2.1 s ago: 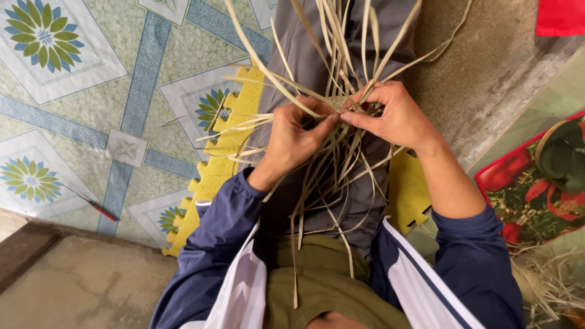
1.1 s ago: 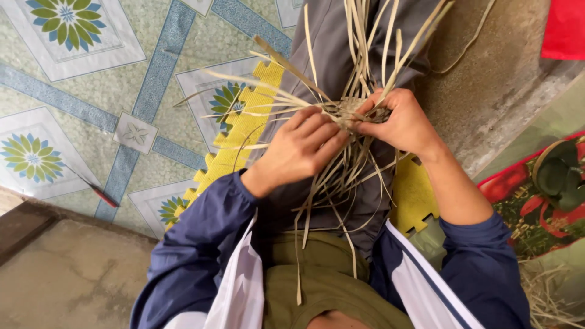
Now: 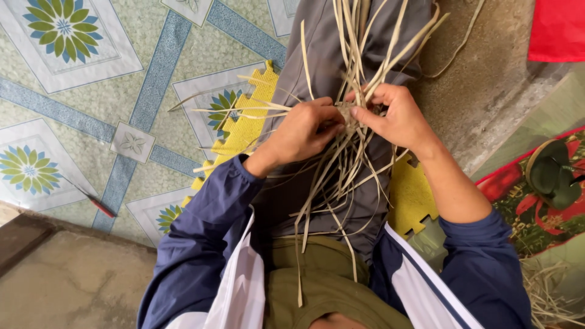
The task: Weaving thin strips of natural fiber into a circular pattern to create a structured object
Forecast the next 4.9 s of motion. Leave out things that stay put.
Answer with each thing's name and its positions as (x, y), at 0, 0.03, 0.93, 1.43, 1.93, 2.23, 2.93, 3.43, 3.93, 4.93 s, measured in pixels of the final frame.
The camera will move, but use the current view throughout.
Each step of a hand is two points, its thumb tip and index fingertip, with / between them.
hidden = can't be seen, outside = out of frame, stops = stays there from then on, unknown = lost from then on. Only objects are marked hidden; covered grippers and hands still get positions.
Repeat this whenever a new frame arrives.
partly woven straw piece with loose strips: (348, 113) (349, 113) (353, 111) (360, 110) (360, 112) (358, 112) (352, 111) (350, 111) (358, 110) (360, 114)
right hand: (348, 112)/(347, 93) (349, 109)/(350, 82) (342, 111)/(355, 112) (332, 145)/(332, 141) (335, 143)/(333, 141) (341, 132)/(340, 132) (352, 128)/(367, 115) (356, 128)/(360, 121) (360, 136)/(362, 128) (344, 143)/(345, 141)

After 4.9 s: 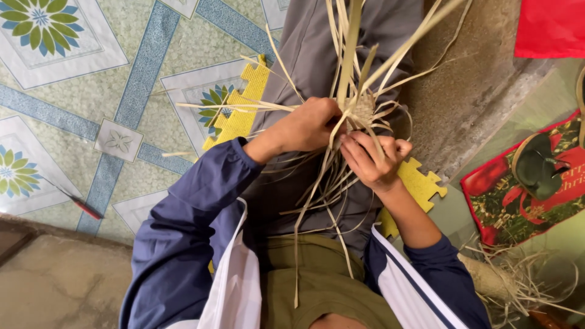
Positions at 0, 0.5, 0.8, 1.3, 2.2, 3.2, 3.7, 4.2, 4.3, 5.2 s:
left hand: (345, 134)/(337, 129) (353, 133)/(348, 124) (353, 131)/(346, 130) (347, 127)/(341, 121) (338, 131)/(335, 126) (344, 129)/(342, 125) (343, 125)/(339, 122) (348, 129)/(343, 126) (348, 129)/(343, 126) (349, 129)/(349, 123)
right hand: (344, 139)/(345, 137) (350, 115)/(349, 112) (364, 107)/(368, 97) (357, 122)/(358, 124) (354, 120)/(356, 106) (350, 121)/(357, 116) (346, 140)/(341, 140) (352, 138)/(345, 140) (350, 139)/(345, 141) (352, 115)/(359, 117)

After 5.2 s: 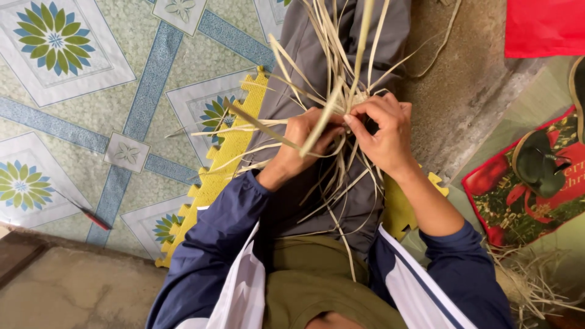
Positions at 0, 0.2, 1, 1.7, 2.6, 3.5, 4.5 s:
left hand: (343, 130)/(343, 125) (345, 130)/(345, 124) (342, 126)/(345, 120) (349, 130)/(338, 123) (348, 125)/(349, 118) (344, 119)/(342, 118) (343, 119)/(337, 111)
right hand: (345, 116)/(352, 119) (347, 110)/(352, 108) (343, 143)/(348, 147) (352, 127)/(354, 117) (352, 137)/(354, 135) (339, 110)/(346, 108) (344, 117)/(356, 118)

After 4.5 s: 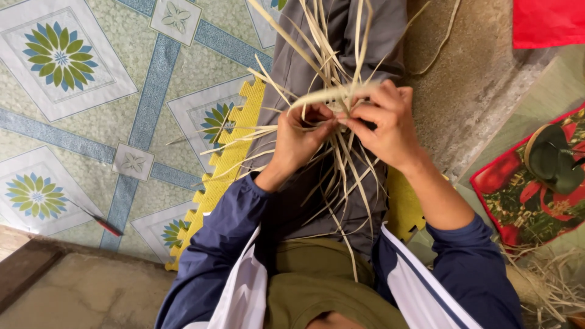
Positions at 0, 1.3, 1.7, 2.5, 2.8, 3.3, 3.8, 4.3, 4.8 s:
partly woven straw piece with loose strips: (341, 109) (349, 101) (350, 104) (347, 108) (346, 106) (348, 105) (354, 106) (358, 110) (350, 116)
left hand: (339, 122)/(333, 115) (351, 123)/(342, 116) (345, 133)/(349, 121) (345, 134)/(348, 124) (342, 126)/(342, 119) (348, 120)/(345, 119) (352, 125)/(349, 118) (359, 120)/(359, 99) (336, 152)/(357, 94)
right hand: (339, 120)/(351, 122) (357, 120)/(374, 114) (374, 123)/(370, 126) (352, 112)/(358, 102) (350, 110)/(357, 107) (352, 140)/(345, 141) (374, 143)/(366, 136) (355, 149)/(349, 134) (350, 122)/(356, 115)

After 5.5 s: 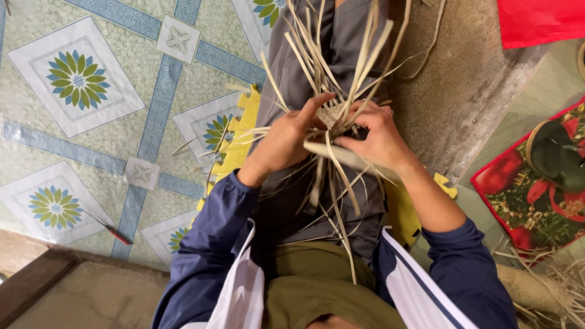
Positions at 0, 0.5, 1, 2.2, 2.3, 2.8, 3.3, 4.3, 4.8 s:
left hand: (318, 143)/(332, 95) (325, 133)/(331, 98) (331, 125)/(331, 129) (322, 131)/(322, 102) (328, 134)/(322, 107) (325, 136)/(317, 130) (328, 130)/(331, 114) (318, 128)/(308, 132) (308, 122)/(314, 114)
right hand: (335, 141)/(338, 125) (332, 130)/(341, 123) (332, 122)/(337, 120) (329, 129)/(337, 124) (329, 131)/(339, 126) (330, 122)/(341, 121) (330, 123)/(341, 119) (334, 126)/(342, 120) (327, 125)/(335, 120)

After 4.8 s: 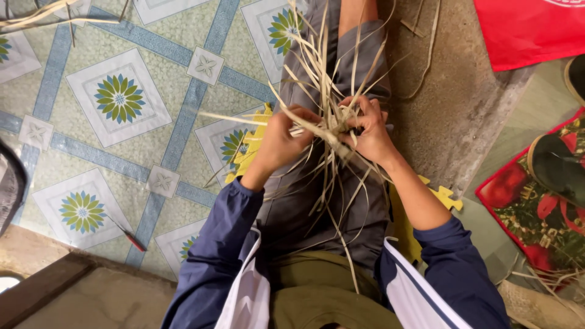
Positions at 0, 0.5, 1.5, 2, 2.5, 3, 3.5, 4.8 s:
left hand: (313, 129)/(319, 122) (315, 109)/(337, 115) (335, 131)/(326, 130) (338, 133)/(340, 126) (340, 120)/(339, 120) (341, 120)/(337, 122) (347, 125)/(345, 120) (351, 117)/(336, 109)
right hand: (331, 136)/(339, 131) (329, 135)/(337, 125) (337, 133)/(346, 131) (343, 125)/(349, 122) (342, 122)/(347, 119) (338, 131)/(349, 127) (347, 126)/(351, 122) (344, 118)/(347, 109)

